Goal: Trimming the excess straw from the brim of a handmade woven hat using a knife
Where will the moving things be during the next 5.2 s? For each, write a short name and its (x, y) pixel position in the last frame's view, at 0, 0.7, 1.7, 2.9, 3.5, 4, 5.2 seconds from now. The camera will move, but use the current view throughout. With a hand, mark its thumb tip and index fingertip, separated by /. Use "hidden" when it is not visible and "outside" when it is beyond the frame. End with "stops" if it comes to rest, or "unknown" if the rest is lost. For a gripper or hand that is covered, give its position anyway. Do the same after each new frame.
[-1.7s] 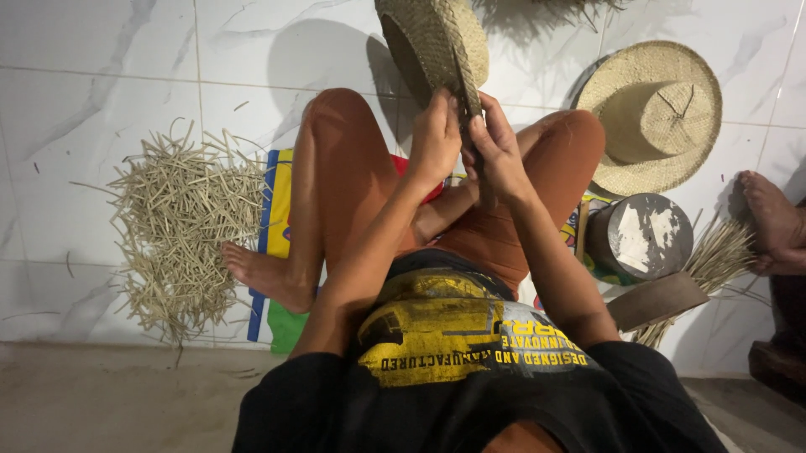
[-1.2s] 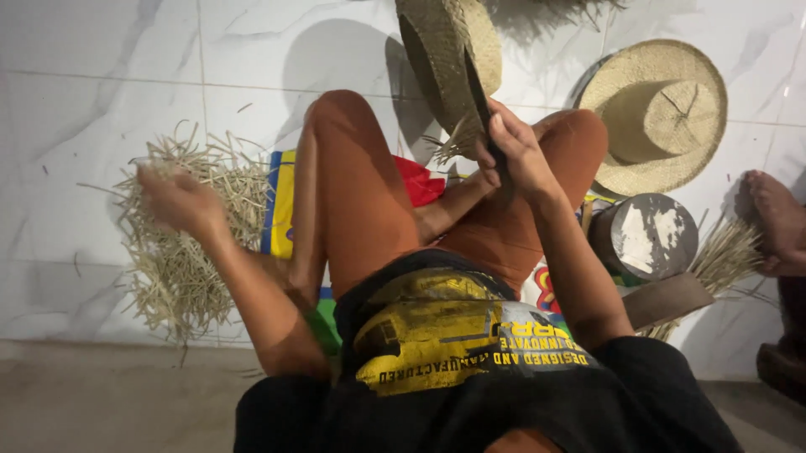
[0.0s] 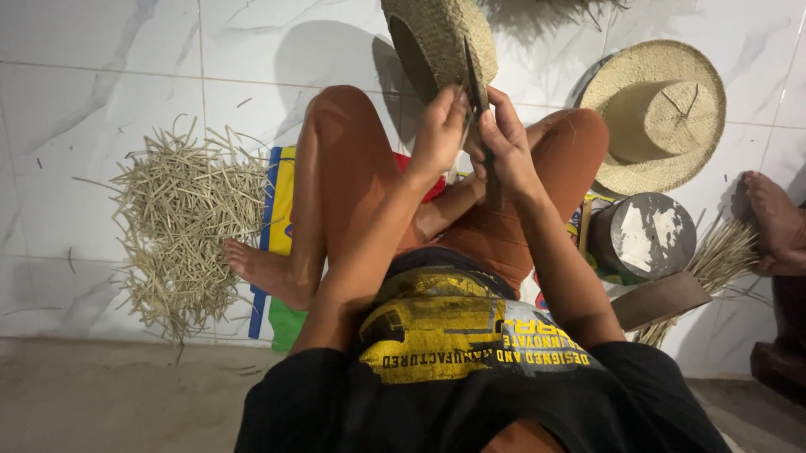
knife with wooden handle: (480, 106) (477, 112) (478, 105) (470, 110) stops
woven straw hat with neat brim: (440, 50) (440, 55) (435, 49) (420, 55) stops
left hand: (461, 101)/(469, 98) (336, 122)/(336, 141) (465, 100)/(467, 108) (441, 115)/(445, 124) (451, 118)/(455, 125) (459, 115)/(461, 116) (436, 118)/(440, 120)
right hand: (486, 115)/(478, 87) (487, 105)/(463, 85) (488, 112)/(473, 87) (479, 110)/(456, 91) (481, 127)/(462, 102) (479, 128)/(466, 102) (484, 106)/(456, 88)

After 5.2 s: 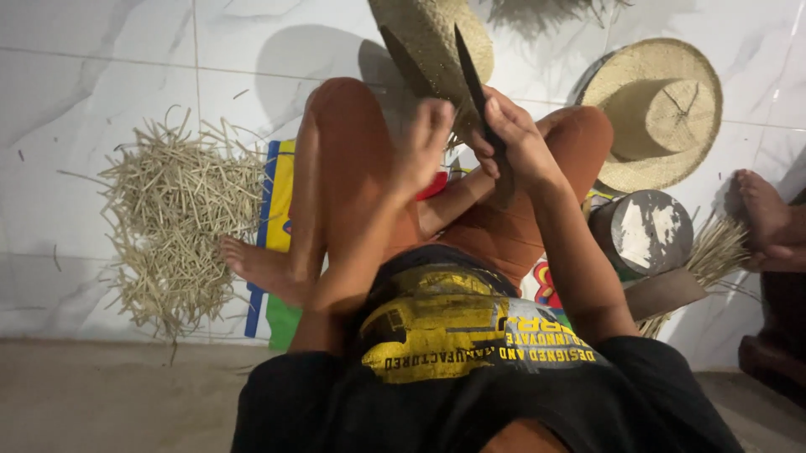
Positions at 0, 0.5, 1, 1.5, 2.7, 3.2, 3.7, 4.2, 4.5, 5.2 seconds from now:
knife with wooden handle: (481, 103) (482, 106) (477, 107) (496, 108) (464, 103) (544, 35) (461, 3) outside outside (503, 17)
woven straw hat with neat brim: (435, 48) (446, 46) (438, 42) (454, 56) (433, 44) (493, 18) outside outside outside outside
left hand: (446, 110)/(448, 112) (466, 97)/(468, 105) (457, 103)/(462, 102) (272, 129)/(252, 117) (454, 103)/(461, 108) (198, 146)/(199, 134) (214, 222)/(162, 239) (242, 211)/(196, 219) (244, 195)/(199, 203) (258, 173)/(219, 175)
right hand: (497, 99)/(467, 79) (498, 113)/(477, 86) (490, 117)/(478, 92) (511, 105)/(487, 83) (479, 113)/(463, 89) (533, 37)/(532, 5) unknown

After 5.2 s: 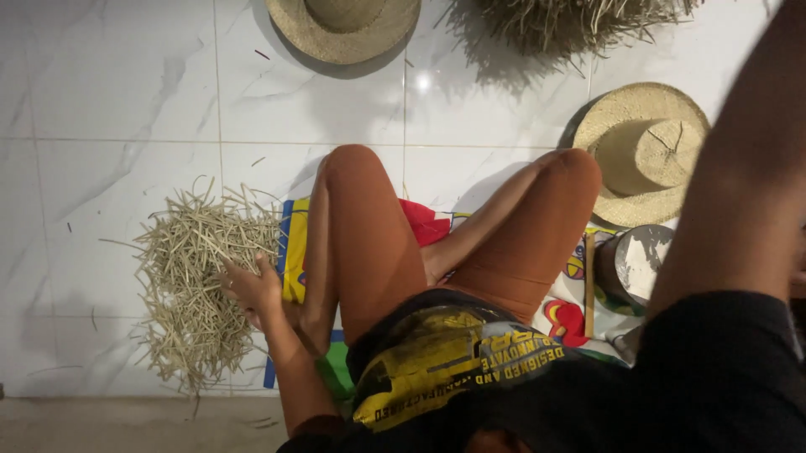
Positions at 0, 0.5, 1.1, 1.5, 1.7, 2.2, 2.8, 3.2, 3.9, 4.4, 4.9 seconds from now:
knife with wooden handle: (452, 103) (382, 190) (411, 202) (380, 204) (371, 215) (369, 210) (370, 207) (367, 209) (380, 212) (374, 232) hidden
woven straw hat with fringed brim: hidden (421, 138) (375, 177) (394, 168) (387, 166) (382, 167) (376, 171) (383, 169) (382, 166) (378, 174) (377, 175)
left hand: (256, 255)/(221, 261) (289, 228)/(256, 221) (335, 214)/(335, 218) (357, 208)/(353, 211) (352, 208)/(356, 209) (328, 225)/(318, 223) (347, 214)/(334, 210) (360, 220)/(350, 220) (349, 215)/(351, 225) (346, 215)/(350, 213) (343, 216)/(346, 214)
right hand: (709, 2)/outside (404, 212)/(403, 203) (405, 206)/(400, 217) (373, 223)/(377, 216) (370, 229)/(369, 224) (369, 226)/(368, 219) (366, 227)/(366, 225) (362, 229)/(364, 222) (396, 236)/(382, 197) (397, 251)/(370, 211) (391, 248)/(364, 210)

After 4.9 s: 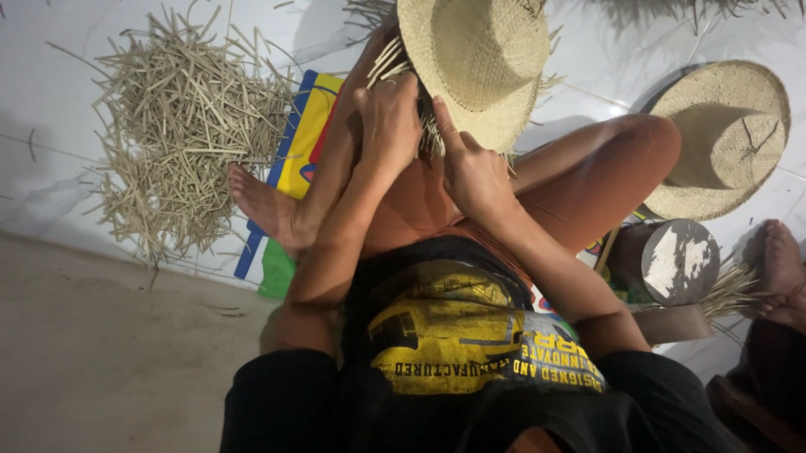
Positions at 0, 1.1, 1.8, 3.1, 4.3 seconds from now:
knife with wooden handle: hidden (459, 117) (445, 131) (470, 101) (433, 120)
left hand: (410, 96)/(415, 95) (431, 118)/(415, 102) (416, 99)/(414, 101) (432, 105)/(414, 81) (408, 104)/(410, 90)
right hand: (453, 158)/(443, 98) (458, 140)/(456, 115) (466, 174)/(453, 123) (460, 132)/(476, 88) (451, 153)/(447, 108)

